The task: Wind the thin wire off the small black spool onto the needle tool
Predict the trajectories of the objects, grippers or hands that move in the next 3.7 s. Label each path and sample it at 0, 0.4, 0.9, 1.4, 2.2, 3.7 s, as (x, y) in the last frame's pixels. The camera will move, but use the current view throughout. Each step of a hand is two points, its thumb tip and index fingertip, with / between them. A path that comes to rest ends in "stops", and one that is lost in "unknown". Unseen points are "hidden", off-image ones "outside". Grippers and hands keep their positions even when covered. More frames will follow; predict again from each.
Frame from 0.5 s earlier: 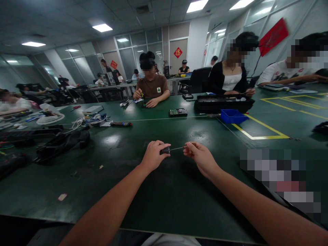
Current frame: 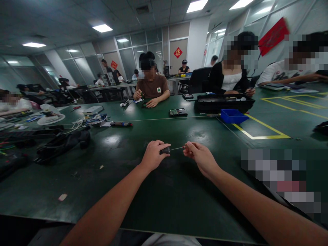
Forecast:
small black cylindrical spool with silver rim: (166, 150) (166, 150) (166, 149) (164, 148) (163, 151) (74, 153)
left hand: (168, 154)/(170, 145) (168, 153)/(171, 145) (169, 153)/(170, 144) (168, 152)/(169, 143) (167, 151)/(169, 147) (76, 149)/(77, 143)

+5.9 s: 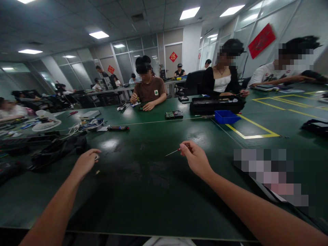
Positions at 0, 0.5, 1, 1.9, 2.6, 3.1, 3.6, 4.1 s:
small black cylindrical spool with silver rim: (96, 159) (162, 158) (159, 150) (161, 151) stops
thin needle tool with red handle: (178, 150) (181, 144) (179, 149) (176, 149) (178, 151) (177, 148) stops
left hand: (97, 156)/(102, 154) (163, 157)/(168, 154) (162, 154)/(164, 146) (164, 155)/(166, 146) stops

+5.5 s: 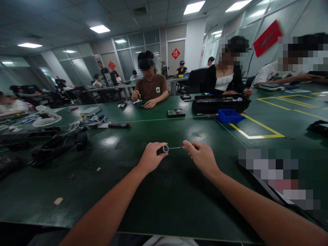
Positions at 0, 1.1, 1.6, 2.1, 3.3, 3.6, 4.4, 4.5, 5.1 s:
right hand: (184, 142)/(188, 154) (185, 144)/(181, 148) (189, 139)/(187, 144) (187, 140)/(184, 144) (185, 145)/(181, 147) (185, 144)/(181, 146) (189, 138)/(188, 144) (189, 139)/(187, 144) (185, 141)/(183, 144)

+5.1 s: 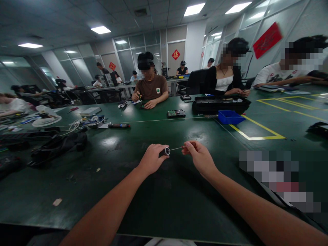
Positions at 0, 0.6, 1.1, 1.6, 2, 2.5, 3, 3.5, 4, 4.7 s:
small black cylindrical spool with silver rim: (165, 152) (166, 153) (164, 153) (163, 150) (164, 151) (163, 151) (164, 150) (161, 148) (175, 150) hidden
thin needle tool with red handle: (181, 148) (180, 151) (180, 152) (180, 147) (183, 147) (180, 148) (180, 148) (183, 145) (189, 139) (188, 139)
left hand: (168, 156)/(170, 147) (169, 157)/(171, 149) (168, 157)/(170, 150) (167, 154)/(168, 146) (166, 154)/(169, 147) (165, 154)/(169, 147) (165, 153)/(169, 145) (164, 151)/(164, 144) (178, 153)/(179, 151) (160, 140)/(163, 140)
right hand: (186, 142)/(184, 145) (182, 147)/(181, 150) (183, 149)/(180, 151) (185, 144)/(184, 145) (189, 140)/(187, 145) (184, 142)/(183, 145) (183, 143)/(182, 146) (189, 140)/(186, 142) (196, 137)/(192, 136) (195, 137)/(192, 137)

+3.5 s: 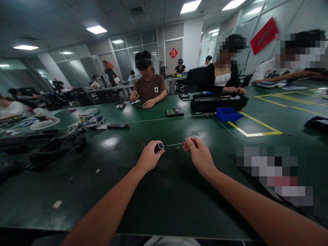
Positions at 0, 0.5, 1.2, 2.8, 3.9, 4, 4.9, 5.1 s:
small black cylindrical spool with silver rim: (159, 147) (174, 149) hidden (35, 176) (45, 171) (46, 170) (157, 147) (160, 149)
thin needle tool with red handle: (181, 143) (187, 137) (186, 137) (185, 138) (185, 139) (185, 139) (181, 149) (183, 149)
left hand: (163, 150)/(163, 144) (177, 151)/(178, 149) (159, 140)/(162, 139) (39, 175)/(38, 168) unknown
right hand: (187, 139)/(184, 141) (193, 135)/(191, 135) (193, 136)/(190, 135) (192, 137)/(188, 136) (190, 137)/(187, 137) (190, 137)/(187, 137) (184, 141)/(182, 146) (184, 141)/(184, 146)

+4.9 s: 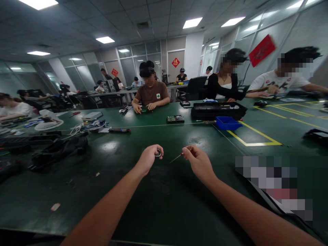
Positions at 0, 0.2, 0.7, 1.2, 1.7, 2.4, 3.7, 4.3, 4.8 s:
small black cylindrical spool with silver rim: (158, 153) (160, 155) (163, 156) (163, 157) (163, 158) (164, 158) (169, 156) (114, 151) (51, 170)
thin needle tool with red handle: (181, 155) (182, 156) (179, 152) (179, 153) (180, 155) (183, 152) (186, 148) (184, 149) (184, 150)
left hand: (158, 152)/(162, 153) (161, 159)/(164, 155) (166, 161)/(169, 152) (167, 161)/(168, 153) (168, 162)/(169, 154) (166, 161)/(168, 153) (173, 158)/(172, 157) (116, 144)/(120, 145) (56, 168)/(57, 162)
right hand: (183, 148)/(182, 152) (184, 148)/(183, 152) (183, 149)/(181, 150) (182, 151)/(181, 153) (184, 151)/(180, 151) (188, 145)/(186, 150) stops

